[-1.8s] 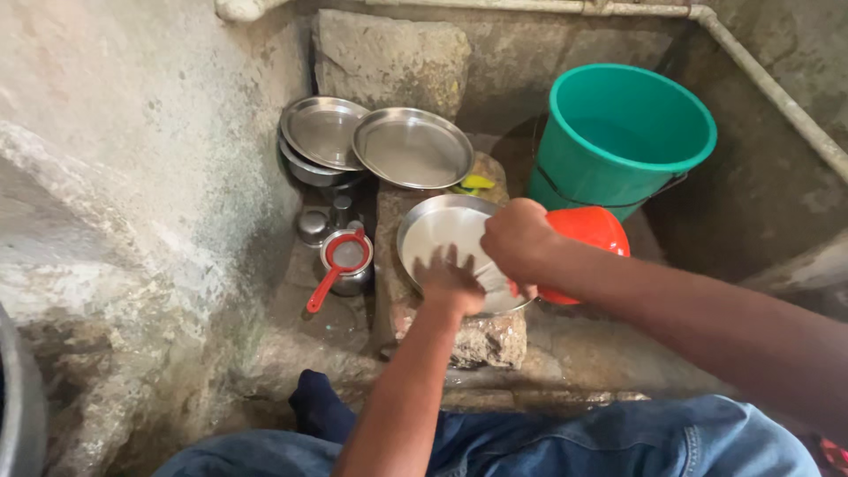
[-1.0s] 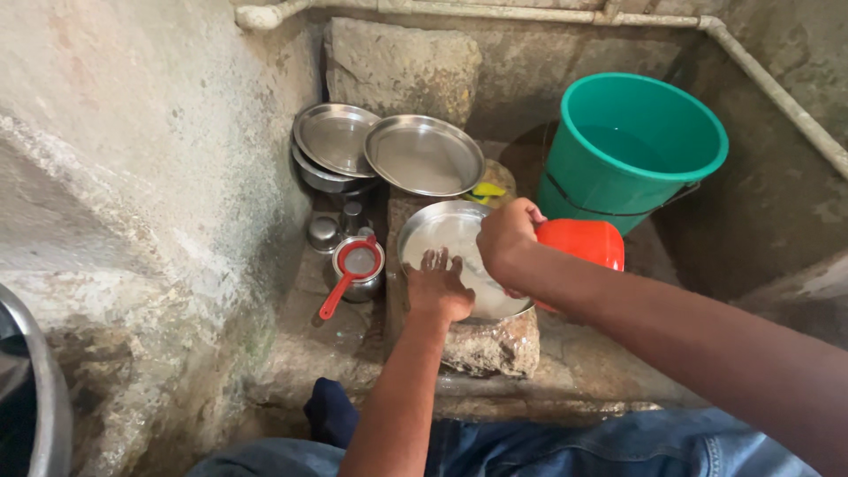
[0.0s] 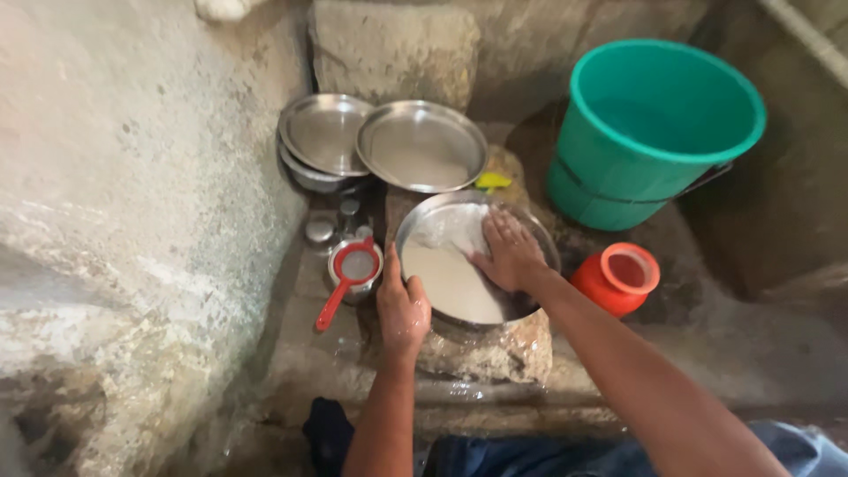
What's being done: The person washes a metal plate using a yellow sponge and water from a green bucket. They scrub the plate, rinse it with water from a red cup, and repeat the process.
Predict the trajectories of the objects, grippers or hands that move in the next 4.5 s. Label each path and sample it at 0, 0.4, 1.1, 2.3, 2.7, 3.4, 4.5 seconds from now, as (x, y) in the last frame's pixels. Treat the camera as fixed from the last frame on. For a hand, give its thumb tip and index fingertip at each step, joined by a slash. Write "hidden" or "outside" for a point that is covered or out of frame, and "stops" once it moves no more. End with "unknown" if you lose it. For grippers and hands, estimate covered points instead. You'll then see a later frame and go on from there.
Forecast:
deep round steel plate: (476, 260) (474, 260) (477, 255) (573, 148) (487, 258) (471, 266) (476, 270)
yellow sponge: (493, 182) (493, 182) (493, 182) (493, 182) (493, 182) (477, 176) (562, 181)
right hand: (472, 255)/(489, 214) (417, 289)/(399, 253) (443, 304)/(422, 263) (642, 142)/(641, 141) (516, 315)/(519, 294) (476, 188)/(489, 168) (553, 158)/(555, 185)

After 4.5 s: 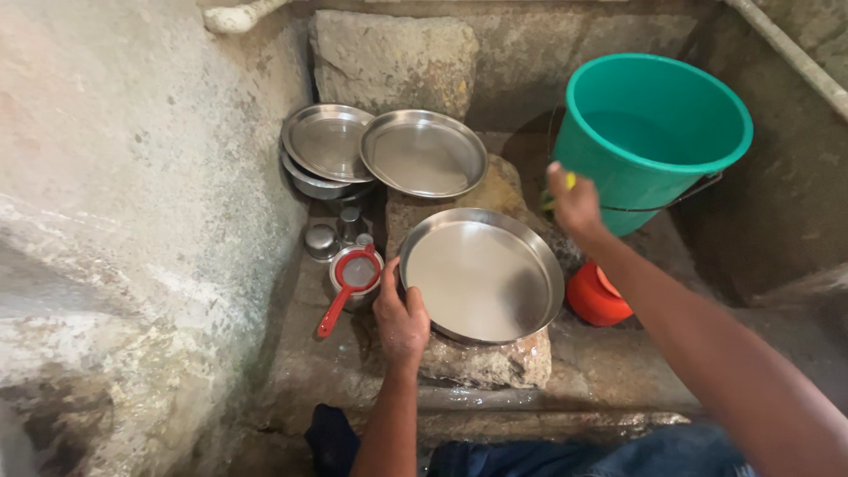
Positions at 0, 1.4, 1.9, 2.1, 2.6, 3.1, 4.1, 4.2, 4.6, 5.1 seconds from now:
deep round steel plate: (480, 276) (481, 268) (485, 260) (486, 257) (482, 271) stops
yellow sponge: (562, 188) (416, 261) (434, 214) (425, 222) (450, 309) (432, 232) (420, 266) (419, 259) (476, 228) (414, 264)
right hand: (552, 166)/(554, 192) (426, 262)/(411, 252) (408, 221)/(428, 211) (407, 227)/(421, 213) (443, 289)/(426, 293) (429, 263)/(434, 228) (415, 291)/(414, 271) (412, 280)/(412, 259) (456, 259)/(474, 221) (422, 287)/(411, 263)

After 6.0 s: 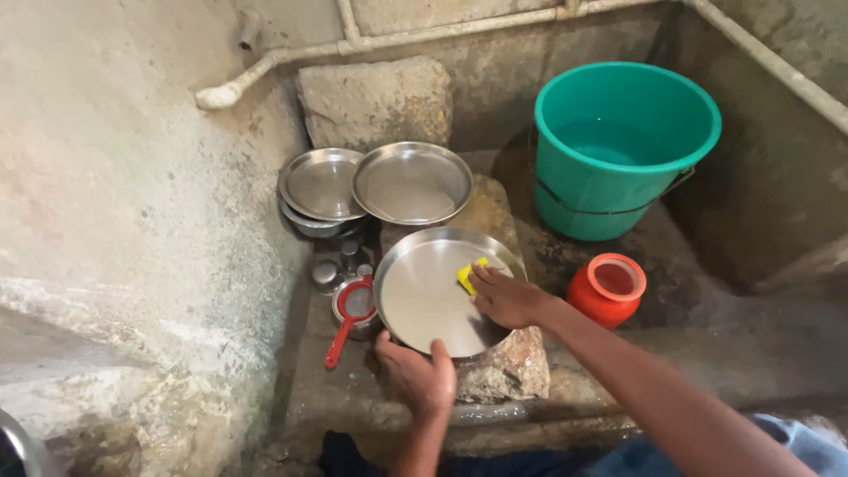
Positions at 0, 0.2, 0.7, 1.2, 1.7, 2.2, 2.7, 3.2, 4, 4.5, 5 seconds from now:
deep round steel plate: (449, 291) (444, 284) (450, 290) (452, 283) (452, 276) (458, 280) (460, 281) (447, 274) (455, 281) (453, 274) (453, 274)
yellow sponge: (473, 276) (466, 270) (429, 246) (390, 277) (404, 244) (441, 242) (503, 287) (478, 247) (393, 268) (429, 237) (488, 267)
left hand: (431, 345)/(381, 332) (375, 282)/(361, 263) (382, 295)/(370, 270) (401, 284)/(386, 269) (399, 286)/(384, 265) (397, 288)/(384, 269) (397, 288)/(383, 272) (402, 303)/(368, 282) (393, 282)/(387, 275) (388, 287)/(384, 272) (393, 279)/(384, 267)
right hand: (472, 300)/(470, 273) (462, 296)/(467, 263) (415, 273)/(429, 239) (401, 281)/(393, 276) (394, 257)/(407, 242) (433, 270)/(442, 237) (465, 321)/(508, 317) (442, 272)/(466, 245) (392, 287)/(387, 265) (416, 263)/(428, 232) (466, 289)/(478, 259)

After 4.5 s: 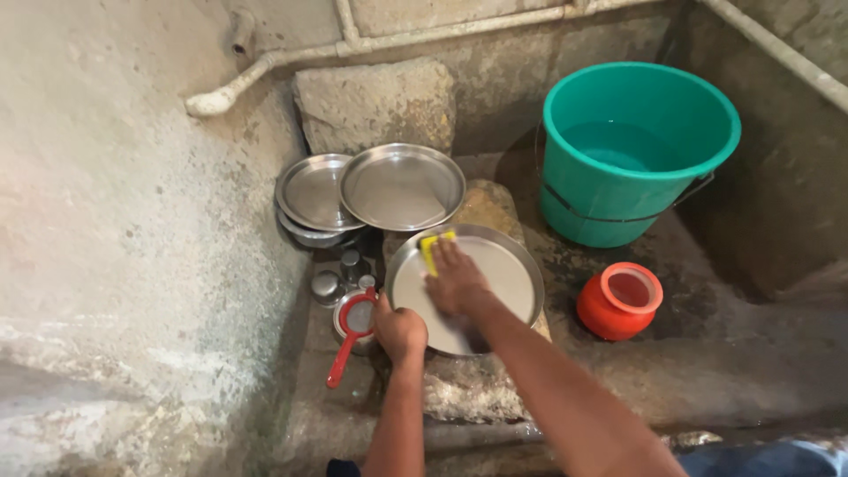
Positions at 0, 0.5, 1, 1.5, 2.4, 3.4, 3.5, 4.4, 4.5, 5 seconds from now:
yellow sponge: (437, 249) (501, 280) (442, 291) (432, 285) (426, 278) (450, 245) (427, 250) (405, 290) (415, 297) (526, 262)
right hand: (425, 276)/(436, 243) (478, 304)/(490, 271) (440, 317)/(439, 293) (434, 310)/(427, 289) (427, 309)/(422, 278) (442, 280)/(439, 260) (420, 279)/(422, 248) (422, 307)/(399, 288) (435, 320)/(408, 301) (504, 291)/(511, 262)

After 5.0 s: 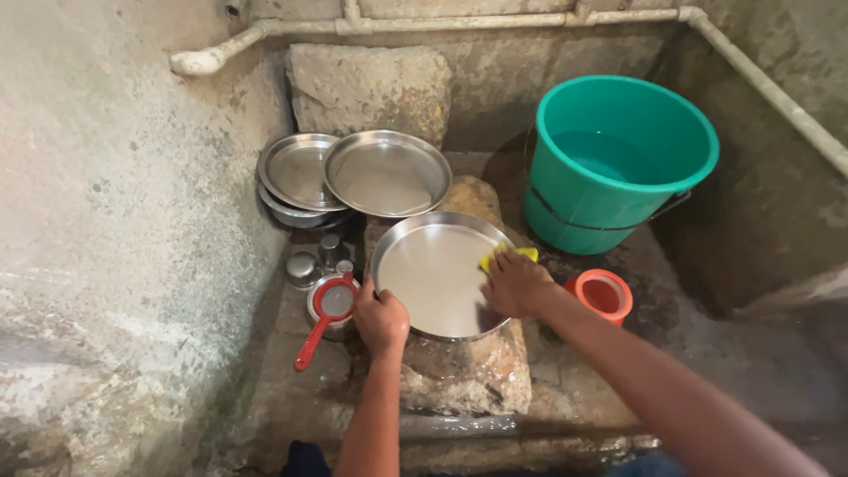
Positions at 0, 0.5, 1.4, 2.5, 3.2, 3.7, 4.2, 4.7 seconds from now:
red plastic pot-shaped cup: (596, 299) (596, 299) (596, 299) (596, 299) (618, 124) (612, 186) (578, 155) (591, 141)
yellow sponge: (507, 258) (401, 253) (478, 384) (489, 352) stops
right hand: (483, 285)/(493, 258) (396, 290)/(394, 261) (504, 400)/(468, 369) (604, 337)/(613, 287) (598, 130)/(624, 96) (570, 189)/(583, 186) (571, 177)/(591, 174) (582, 149)/(600, 121)

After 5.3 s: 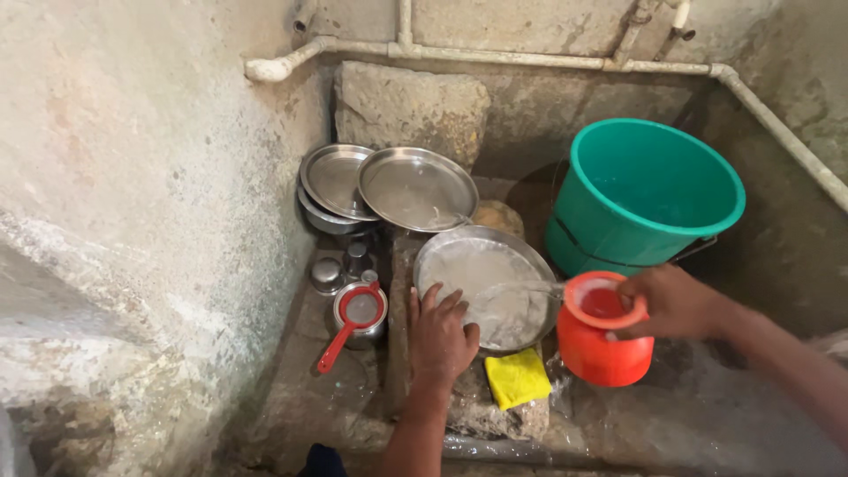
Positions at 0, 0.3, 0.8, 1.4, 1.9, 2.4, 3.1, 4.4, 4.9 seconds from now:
left hand: (469, 324)/(465, 305) (475, 321)/(462, 307) (457, 306)/(429, 269) (437, 306)/(415, 271) (436, 304)/(416, 272) (438, 304)/(422, 272) stops
right hand: (612, 339)/(643, 315) (608, 348)/(624, 335) (525, 312)/(538, 268) (452, 281)/(464, 248) (432, 307)/(426, 271) (468, 271)/(490, 242) (441, 315)/(426, 280) (473, 332)/(491, 281) (433, 281)/(463, 247)

